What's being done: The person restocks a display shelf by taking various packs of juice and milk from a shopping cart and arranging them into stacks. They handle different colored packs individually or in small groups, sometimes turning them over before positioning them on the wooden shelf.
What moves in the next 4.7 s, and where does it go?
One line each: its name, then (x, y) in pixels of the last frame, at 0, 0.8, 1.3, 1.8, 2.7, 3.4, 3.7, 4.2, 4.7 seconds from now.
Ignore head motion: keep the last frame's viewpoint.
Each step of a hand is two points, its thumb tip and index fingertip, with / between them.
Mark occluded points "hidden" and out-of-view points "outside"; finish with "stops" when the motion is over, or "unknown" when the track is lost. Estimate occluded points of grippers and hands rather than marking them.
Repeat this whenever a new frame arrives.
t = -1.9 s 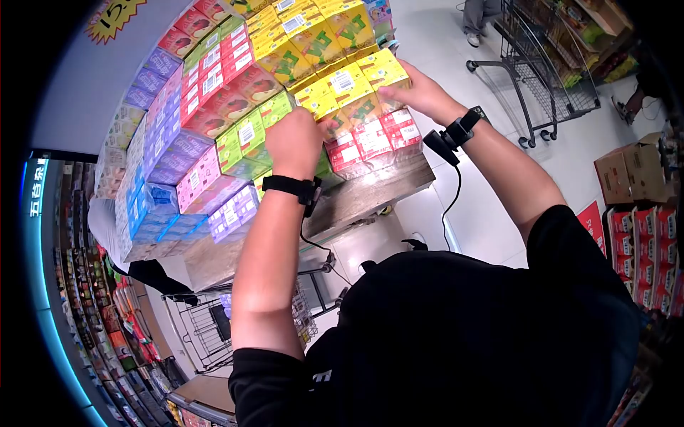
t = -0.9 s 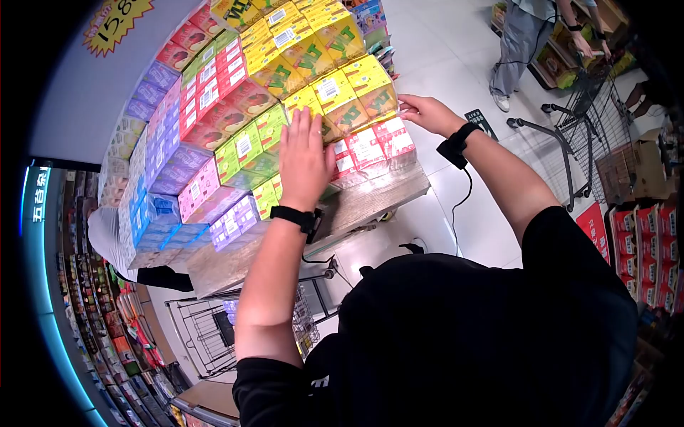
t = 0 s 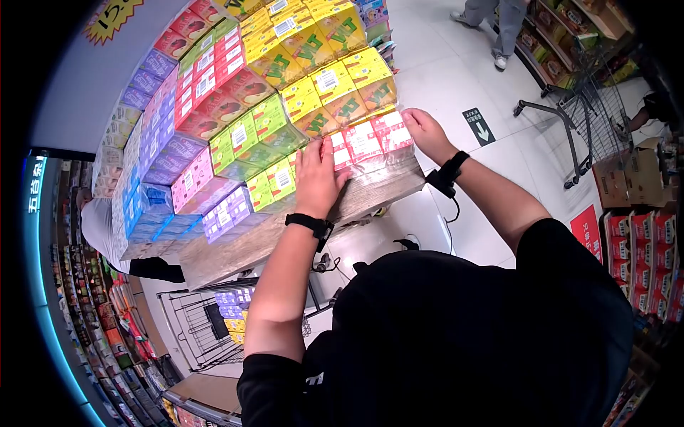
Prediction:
yellow VLT drink multipack: (340, 93) (340, 93) (340, 93) (340, 93) (340, 93) (333, 93) (341, 102) (380, 150) (374, 152)
red juice multipack: (369, 145) (369, 182) (355, 197) (205, 142) (222, 124) stops
left hand: (348, 172)/(326, 137) (358, 208)/(331, 183) (332, 224)/(309, 192) (193, 179)/(177, 162) (198, 162)/(173, 155) (322, 140)/(297, 133) (327, 139)/(302, 131) (361, 183)/(336, 184) (351, 178)/(343, 179)
right hand: (404, 116)/(402, 112) (396, 193)/(404, 141) (378, 217)/(398, 162) (216, 156)/(222, 96) (236, 121)/(239, 75) (368, 67)/(364, 53) (379, 90)/(383, 67) (424, 138)/(425, 117) (410, 136)/(408, 118)

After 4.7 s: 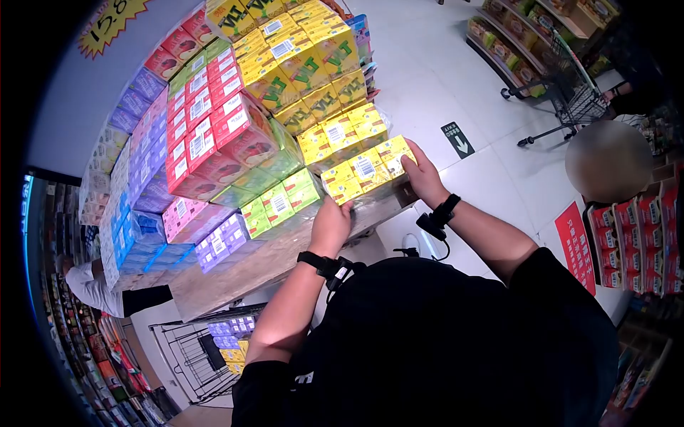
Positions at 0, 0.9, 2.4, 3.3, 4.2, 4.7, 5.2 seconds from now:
yellow VLT drink multipack: (369, 173) (359, 162) stops
yellow VLT drink multipack: hidden hidden (278, 365) (278, 365) (279, 368) (275, 363) (271, 347)
left hand: (348, 200)/(339, 201) (350, 189)/(327, 184) (323, 248)/(318, 249) (269, 415)/(269, 405) (281, 376)/(286, 364) (278, 370)/(283, 363) (268, 360)/(275, 364)
right hand: (403, 155)/(400, 137) (392, 141)/(389, 126) (425, 157)/(421, 149) (241, 376)/(232, 367) (264, 378)/(266, 371) (256, 367)/(258, 361) (257, 338)/(263, 333)

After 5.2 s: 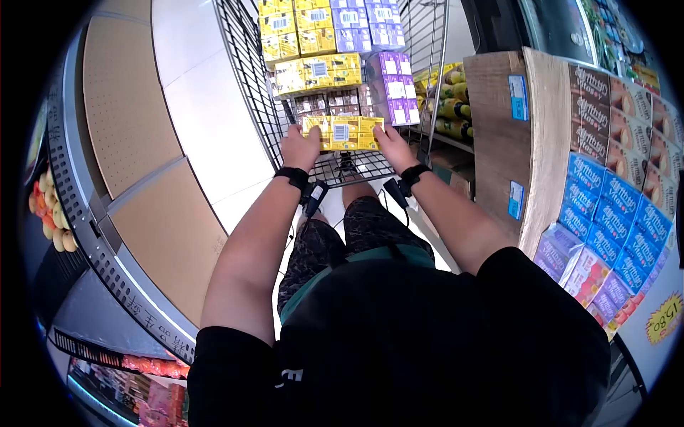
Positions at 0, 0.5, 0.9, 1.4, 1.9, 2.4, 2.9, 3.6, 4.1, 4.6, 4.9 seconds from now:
yellow VLT drink multipack: (341, 133) (342, 130) (411, 238) (497, 355) (500, 363) (501, 353) (503, 354) (504, 348) (504, 348) hidden hidden
left hand: (316, 127)/(295, 125) (310, 128)/(303, 136) (392, 226)/(338, 208) (516, 360)/(504, 337) (509, 362)/(506, 348) (508, 347)/(504, 334) (512, 349)/(509, 336) (497, 324)/(491, 321) (324, 246)/(330, 241) (281, 113)/(278, 111) (288, 62)/(279, 71)
right hand: (374, 124)/(372, 124) (382, 119)/(372, 119) (477, 261)/(464, 238) (508, 372)/(499, 360) (499, 377)/(497, 370) (499, 367)/(501, 360) (501, 366)/(505, 358) (480, 355)/(471, 354) (468, 309)/(456, 298) (432, 106)/(409, 103) (373, 56)/(369, 62)

